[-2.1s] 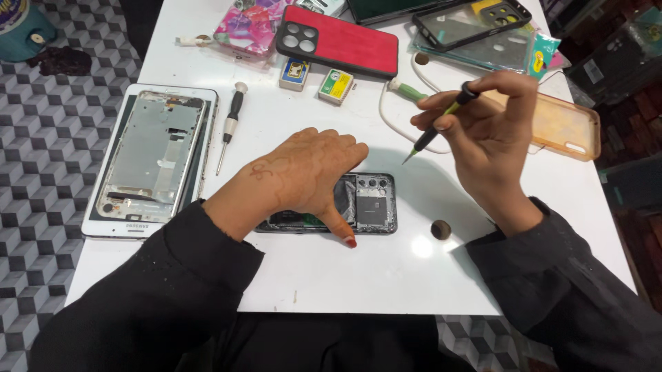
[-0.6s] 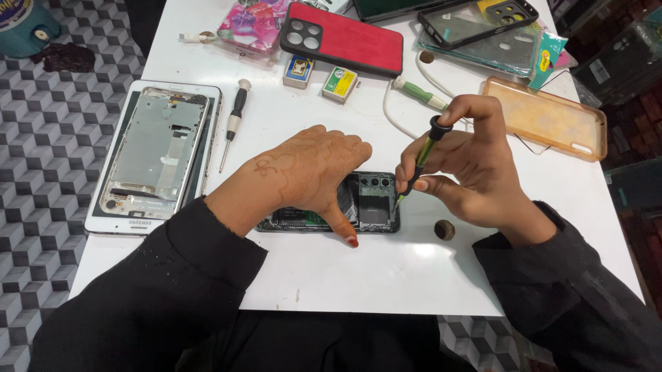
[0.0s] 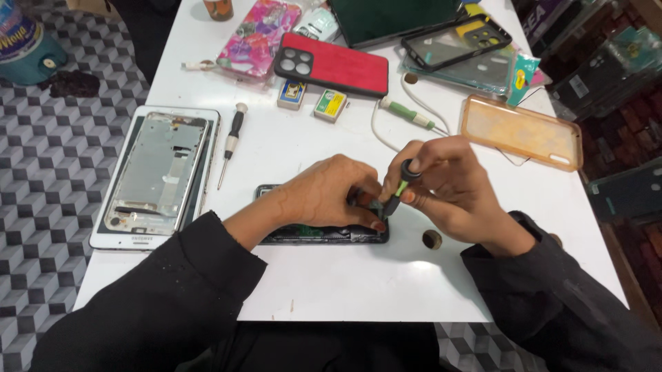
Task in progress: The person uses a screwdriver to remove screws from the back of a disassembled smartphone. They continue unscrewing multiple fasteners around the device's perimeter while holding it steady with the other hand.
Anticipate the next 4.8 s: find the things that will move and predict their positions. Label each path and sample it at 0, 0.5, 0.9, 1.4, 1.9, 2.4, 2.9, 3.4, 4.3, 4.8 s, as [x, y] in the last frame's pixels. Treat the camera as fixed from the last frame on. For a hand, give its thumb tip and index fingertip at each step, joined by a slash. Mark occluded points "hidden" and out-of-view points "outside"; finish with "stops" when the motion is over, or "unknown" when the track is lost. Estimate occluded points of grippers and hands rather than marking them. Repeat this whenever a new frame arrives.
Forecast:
black and green precision screwdriver: [398, 192] [392, 195] [394, 197] [381, 206] [391, 206] [388, 209] [388, 198] [396, 191] stops
left hand: [377, 232]/[369, 209] [376, 238]/[366, 218] [378, 261]/[358, 220] [374, 265]/[365, 218] [374, 268]/[367, 226] [375, 267]/[370, 224] [374, 270]/[381, 203] [365, 228]/[381, 212] [368, 236]/[381, 215] [368, 236]/[382, 213]
right hand: [401, 198]/[419, 169] [397, 201]/[404, 178] [384, 220]/[406, 180] [388, 212]/[394, 181] [384, 224]/[409, 188] [387, 223]/[400, 190] [387, 215]/[400, 180] [403, 201]/[410, 165] [400, 196]/[411, 159] [400, 195]/[412, 161]

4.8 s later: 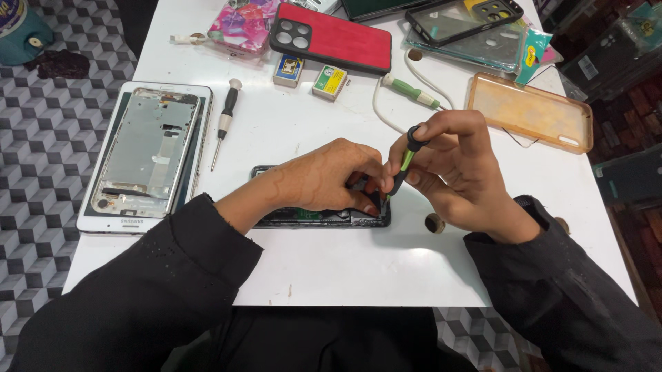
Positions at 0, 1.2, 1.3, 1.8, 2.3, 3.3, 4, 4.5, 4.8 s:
black and green precision screwdriver: [403, 167] [406, 165] [407, 165] [413, 159] [437, 142] [445, 120] [431, 121] [407, 125] [405, 127]
left hand: [372, 218]/[386, 194] [371, 217]/[387, 194] [372, 218]/[388, 195] [377, 219]/[381, 197] [377, 217]/[379, 211] [374, 214]/[378, 213] [365, 200]/[382, 191] [275, 94]/[275, 84] [276, 105]/[274, 100]
right hand: [406, 175]/[421, 138] [410, 171]/[425, 133] [411, 170]/[427, 131] [421, 163]/[441, 124] [433, 150]/[474, 114] [447, 125]/[490, 90] [442, 128]/[469, 86] [410, 134]/[431, 89] [402, 138]/[424, 93]

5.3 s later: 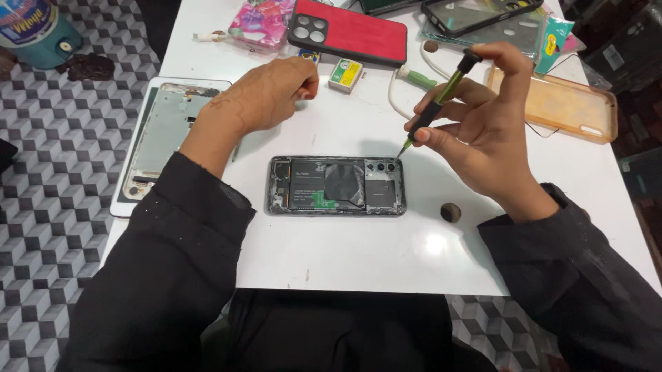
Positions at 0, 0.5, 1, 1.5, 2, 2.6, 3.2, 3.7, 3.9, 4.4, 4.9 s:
black and green precision screwdriver: [437, 103] [398, 156] [398, 160] [394, 172] [393, 177] [396, 172] [391, 181] [395, 177] stops
left hand: [306, 99]/[308, 95] [359, 223]/[372, 168] [360, 222]/[369, 169] [359, 207]/[382, 173] [355, 206]/[368, 190] [358, 216]/[369, 198] [360, 218]/[363, 199] [361, 214]/[370, 194] [360, 212]/[374, 194] stops
right hand: [418, 136]/[468, 66] [394, 182]/[421, 108] [393, 185]/[422, 116] [391, 199]/[412, 144] [399, 187]/[411, 152] [396, 183]/[415, 147] [395, 199]/[410, 158] [402, 186]/[413, 148] [403, 185]/[419, 147] stops

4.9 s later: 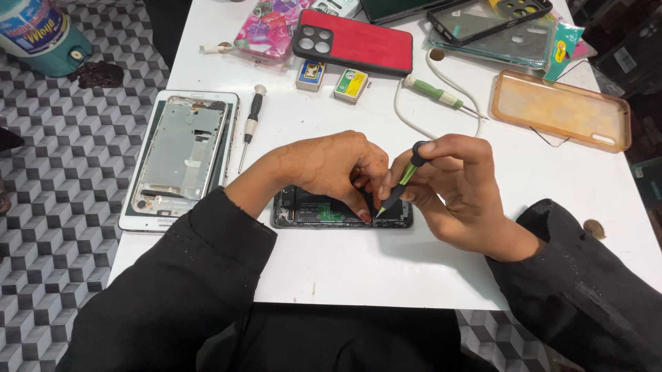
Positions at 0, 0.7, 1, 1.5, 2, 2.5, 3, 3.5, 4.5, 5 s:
black and green precision screwdriver: [402, 182] [408, 176] [414, 170] [409, 163] [384, 174] [393, 162] [387, 163] [351, 121] [468, 43] [418, 83]
black smartphone with back removed: [342, 200] [341, 198] [342, 198] [339, 196] [339, 196] [339, 196] [366, 197] [369, 197] stops
left hand: [363, 224]/[379, 204] [368, 230]/[373, 208] [369, 221]/[375, 211] [310, 129]/[315, 119] [301, 121]/[307, 110] [316, 112]/[323, 103] [332, 176]/[332, 163] [316, 189]/[316, 165] [322, 172]/[339, 170] [328, 183]/[336, 166]
right hand: [409, 190]/[425, 152] [413, 183]/[439, 145] [418, 180]/[449, 141] [412, 177]/[433, 137] [380, 195]/[386, 151] [388, 182]/[411, 140] [391, 185]/[376, 139] [337, 136]/[380, 74] [435, 71]/outside [412, 123]/[442, 20]

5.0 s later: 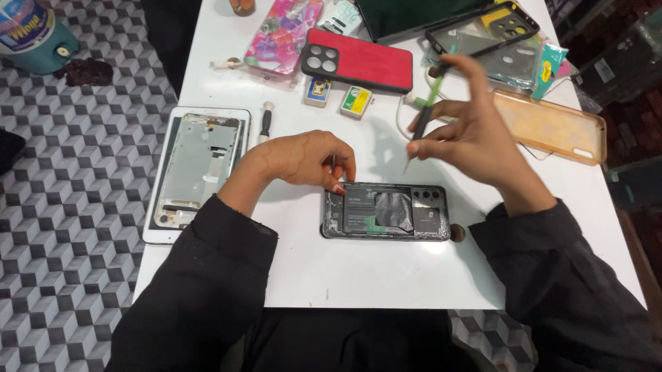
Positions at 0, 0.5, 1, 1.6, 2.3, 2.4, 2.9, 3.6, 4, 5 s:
black and green precision screwdriver: [426, 112] [410, 143] [386, 161] [374, 163] [359, 177] [359, 177] [337, 196] [342, 170] [345, 172] [344, 176]
black smartphone with back removed: [385, 211] [383, 213] [380, 213] stops
left hand: [340, 197]/[347, 181] [334, 200]/[343, 184] [331, 201]/[342, 184] [329, 201]/[338, 187] [326, 198]/[338, 186] [327, 199]/[336, 186] [324, 197]/[332, 186] [324, 195]/[329, 189] [324, 195]/[322, 179] [324, 207]/[319, 185]
right hand: [419, 146]/[448, 58] [400, 157]/[429, 110] [379, 181]/[403, 123] [358, 193]/[400, 116] [347, 202]/[382, 144] [346, 202]/[380, 145] [332, 210]/[345, 180] [341, 189]/[351, 142] [338, 199]/[352, 146] [348, 200]/[354, 150]

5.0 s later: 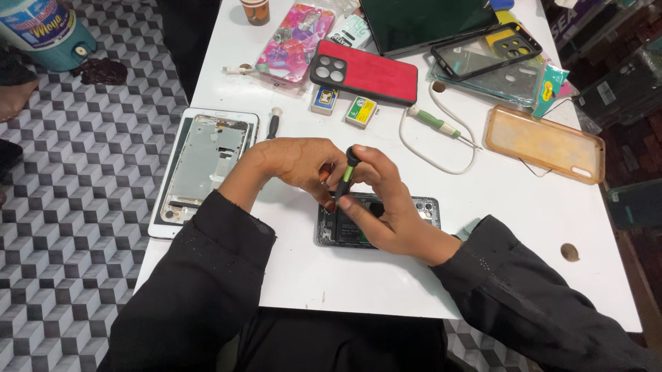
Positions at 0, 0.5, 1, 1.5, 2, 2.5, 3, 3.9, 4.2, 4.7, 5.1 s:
black and green precision screwdriver: [345, 179] [345, 182] [345, 183] [345, 185] [357, 182] [357, 182] [355, 185] [355, 185] [350, 187] [345, 193] [347, 196]
left hand: [324, 209]/[321, 188] [324, 207]/[323, 188] [319, 212]/[335, 205] [320, 214]/[332, 206] [319, 210]/[335, 204] [321, 213]/[334, 203] [321, 215]/[333, 207] stops
right hand: [348, 202]/[356, 153] [348, 200]/[356, 157] [346, 203]/[355, 163] [341, 207]/[356, 163] [359, 192]/[373, 157] [360, 189]/[376, 152] [355, 194]/[370, 162] [356, 194]/[370, 162] [350, 203]/[362, 165] [348, 209]/[357, 176] [349, 213]/[354, 187]

